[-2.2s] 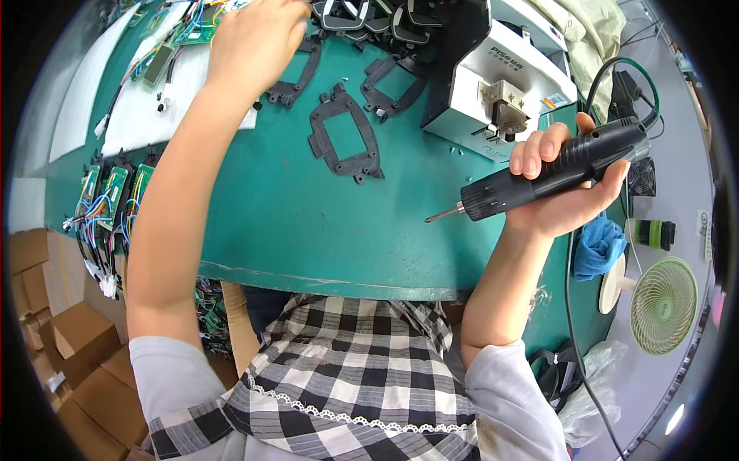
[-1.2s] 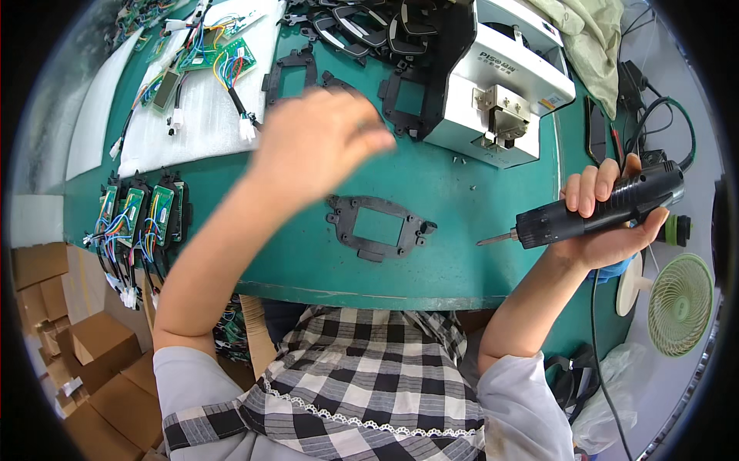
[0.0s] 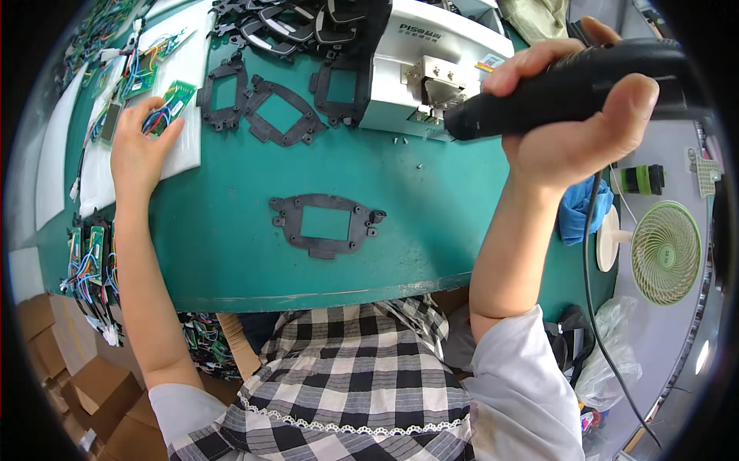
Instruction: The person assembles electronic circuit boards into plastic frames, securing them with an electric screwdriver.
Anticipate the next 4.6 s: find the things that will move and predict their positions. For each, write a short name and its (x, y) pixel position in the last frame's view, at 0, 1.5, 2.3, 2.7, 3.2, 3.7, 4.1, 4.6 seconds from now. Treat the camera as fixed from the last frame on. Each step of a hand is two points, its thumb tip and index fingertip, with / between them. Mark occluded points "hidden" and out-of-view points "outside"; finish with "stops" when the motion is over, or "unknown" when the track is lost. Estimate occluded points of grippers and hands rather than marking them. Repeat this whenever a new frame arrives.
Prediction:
black electric screwdriver: (572, 90) (583, 118) (523, 156) (513, 191) (578, 82) (567, 85) (596, 82) (577, 35)
black plastic frame: (326, 224) (340, 222) (352, 202) (351, 203) (360, 206) (366, 208) (380, 214) (380, 214)
green circuit board with wires: (171, 106) (338, 220) (349, 200) (350, 201) (359, 204) (364, 206) (379, 211) (379, 211)
left hand: (173, 124)/(157, 102) (322, 250)/(329, 198) (335, 229)/(317, 188) (323, 234)/(315, 194) (328, 234)/(325, 199) (334, 235)/(333, 200) (424, 144)/(419, 104) (388, 152)/(358, 103)
right hand: (654, 97)/(569, 16) (678, 148)/(600, 44) (575, 183)/(505, 78) (517, 247)/(473, 107) (680, 99)/(605, 17) (670, 88)/(595, 18) (704, 136)/(630, 16) unknown

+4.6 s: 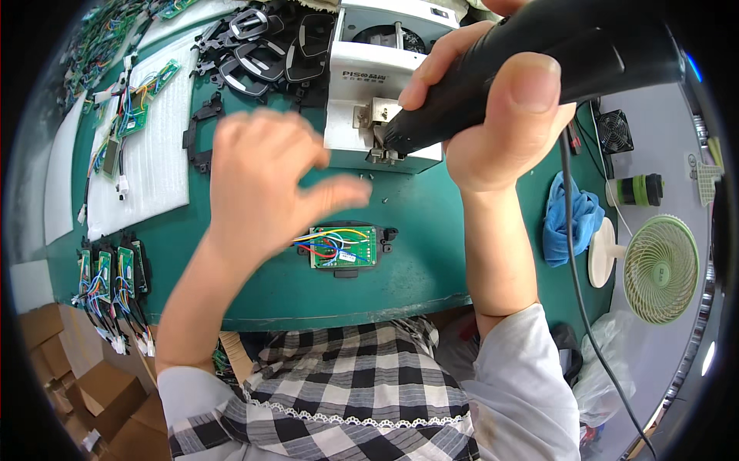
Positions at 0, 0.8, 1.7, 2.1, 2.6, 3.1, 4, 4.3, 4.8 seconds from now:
black electric screwdriver: (525, 71) (313, 144) (500, 86) (393, 196) (344, 211) (461, 180) (485, 184) (492, 183) (497, 183)
black plastic frame: (344, 248) (339, 257) (343, 247) (341, 252) (336, 268) (317, 252) (102, 276) stops
black plastic frame: (254, 151) (254, 151) (254, 151) (254, 151) (254, 151) (254, 151) (292, 209) (340, 260) (340, 260)
green circuit board with wires: (343, 247) (335, 254) (340, 247) (333, 252) (333, 271) (303, 260) (105, 294) stops
left hand: (348, 193)/(317, 147) (328, 270)/(314, 243) (315, 250)/(310, 240) (319, 245)/(312, 236) (314, 247)/(313, 238) (303, 268)/(290, 237) (280, 196)/(265, 182) (232, 166)/(215, 152) (117, 136)/(116, 128)
right hand: (562, 12)/(489, 5) (256, 244)/(275, 111) (654, 159)/outside (396, 245)/(348, 110) (313, 291)/(314, 139) (591, 162)/(462, 57) (570, 168)/(490, 102) (577, 176)/(502, 106) (579, 176)/(512, 112)

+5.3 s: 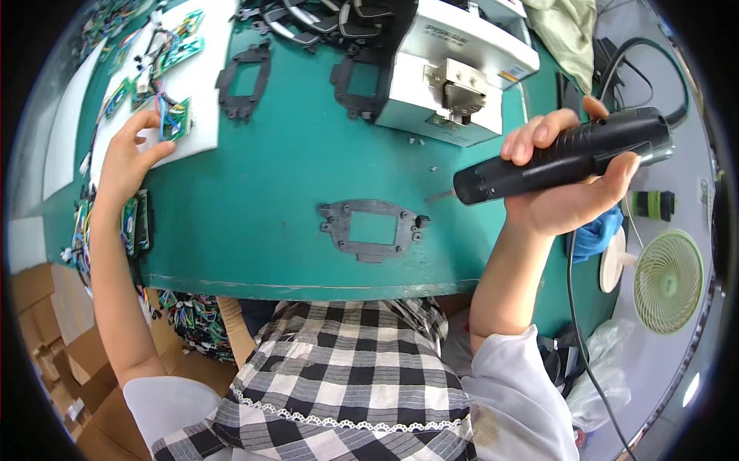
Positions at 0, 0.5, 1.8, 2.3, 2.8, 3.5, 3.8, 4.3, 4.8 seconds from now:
black electric screwdriver: (563, 157) (590, 92) (543, 166) (530, 173) (581, 81) (525, 186) (520, 202) (602, 101) (530, 107)
black plastic frame: (372, 228) (372, 228) (372, 230) (371, 228) (363, 215) (361, 207) (359, 206) (368, 210) (370, 209)
green circuit board with wires: (174, 119) (184, 88) (371, 227) (370, 226) (361, 213) (360, 204) (359, 204) (367, 208) (371, 206)
left hand: (168, 143)/(158, 130) (177, 116)/(162, 103) (355, 250)/(353, 212) (355, 251)/(353, 212) (342, 235)/(334, 184) (343, 227)/(332, 178) (341, 226)/(333, 177) (343, 234)/(325, 202) (344, 230)/(335, 182)
right hand: (643, 177)/(588, 94) (683, 100)/(612, 24) (565, 202)/(513, 88) (553, 234)/(482, 94) unknown

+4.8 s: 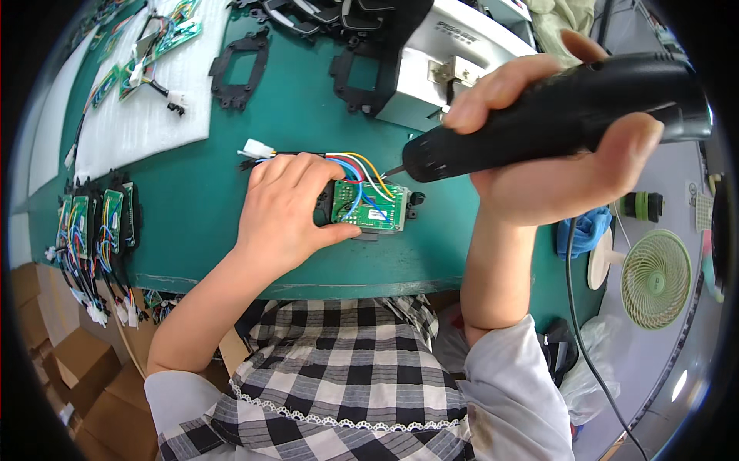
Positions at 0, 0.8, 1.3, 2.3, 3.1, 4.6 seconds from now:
black electric screwdriver: (548, 118) (453, 81) (598, 88) (419, 162) (529, 137) (611, 158)
black plastic frame: (368, 207) (368, 212) (366, 210) (368, 228) (83, 219) (83, 219)
green circuit board with wires: (368, 205) (368, 209) (365, 208) (373, 225) (82, 222) (82, 222)
green circuit board with wires: (176, 37) (176, 37) (176, 37) (176, 37) (176, 37) (200, 44)
left hand: (341, 229)/(333, 180) (354, 227)/(341, 170) (337, 227)/(338, 172) (351, 229)/(346, 171) (80, 236)/(57, 251) (187, 59)/(173, 52)
right hand: (666, 166)/(550, 25) (430, 123)/(390, 26) (692, 113)/(608, 19) (327, 365)/(336, 100) (620, 130)/(545, 65) (686, 195)/(642, 99)

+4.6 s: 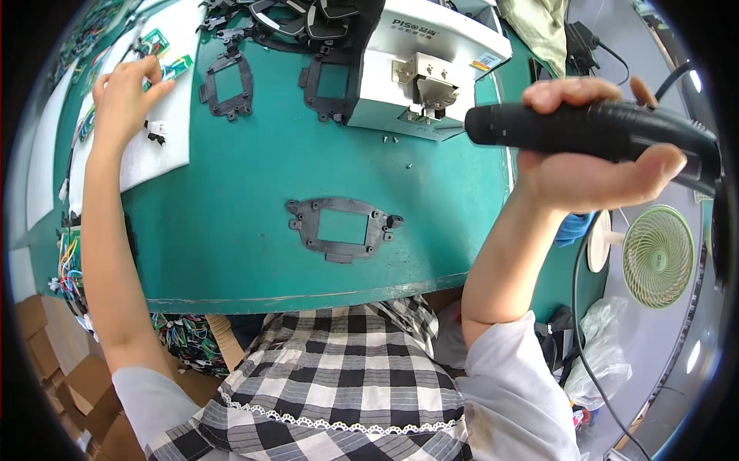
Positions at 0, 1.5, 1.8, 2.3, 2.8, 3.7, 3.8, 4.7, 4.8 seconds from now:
black electric screwdriver: (589, 133) (519, 165) (513, 169) (577, 93) (536, 112) (565, 131) (573, 119) (373, 72) (339, 75)
black plastic frame: (343, 227) (342, 232) (340, 231) (340, 224) (340, 209) (342, 208) (344, 208) (339, 210) (337, 210)
green circuit board with wires: (171, 70) (341, 229) (339, 228) (338, 222) (339, 205) stops
left hand: (162, 86)/(147, 81) (332, 252)/(331, 213) (330, 251)/(331, 212) (325, 250)/(316, 188) (319, 232)/(307, 185) (323, 232)/(314, 184) (321, 233)/(313, 185) (324, 228)/(312, 173) (324, 230)/(310, 173)
right hand: (678, 163)/(617, 64) (554, 195)/(490, 84) (529, 219)/(459, 90) (699, 133)/(616, 25) (654, 113)/(539, 17) (675, 164)/(582, 47) (681, 150)/(589, 38) (568, 166)/(360, 1) (457, 167)/(320, 21)

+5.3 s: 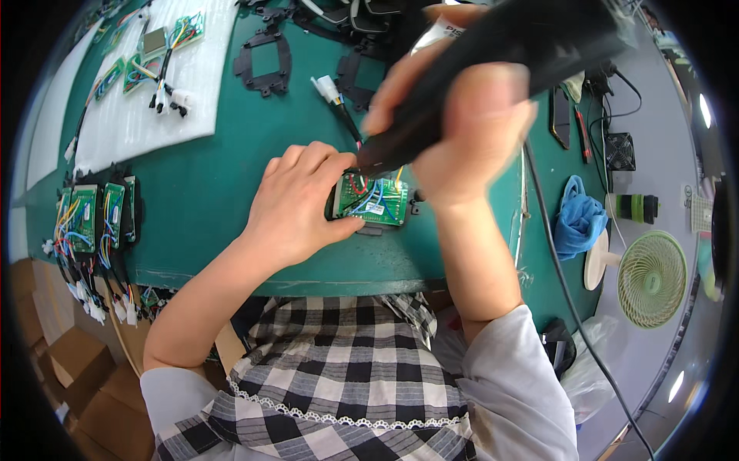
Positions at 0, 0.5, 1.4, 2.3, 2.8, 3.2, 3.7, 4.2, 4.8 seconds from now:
black electric screwdriver: (485, 78) (593, 96) (463, 151) (463, 132) (528, 141) (521, 148) (540, 162) (542, 160) (547, 157)
black plastic frame: (372, 202) (372, 203) (362, 211) (351, 206) (64, 216) (44, 222) stops
green circuit board with wires: (371, 199) (371, 201) (358, 206) (349, 204) (62, 219) (43, 225) stops
black plastic frame with silver trim: hidden hidden hidden hidden (343, 6) (343, 6) (343, 6) (339, 16) (367, 67)
left hand: (345, 220)/(345, 161) (337, 224)/(344, 168) (349, 217)/(350, 168) (340, 222)/(332, 179) (67, 223)/(51, 230) (304, 10)/outside (255, 23)/(264, 10) (346, 51)/(339, 47) (344, 123)/(347, 91)
right hand: (568, 116)/(461, 15) (667, 89)/(604, 37) (461, 205)/(417, 59) (565, 147)/(458, 54) (604, 137)/(551, 91) (597, 147)/(543, 93) (609, 165)/(565, 112) (608, 163)/(567, 116) (605, 159)/(565, 118)

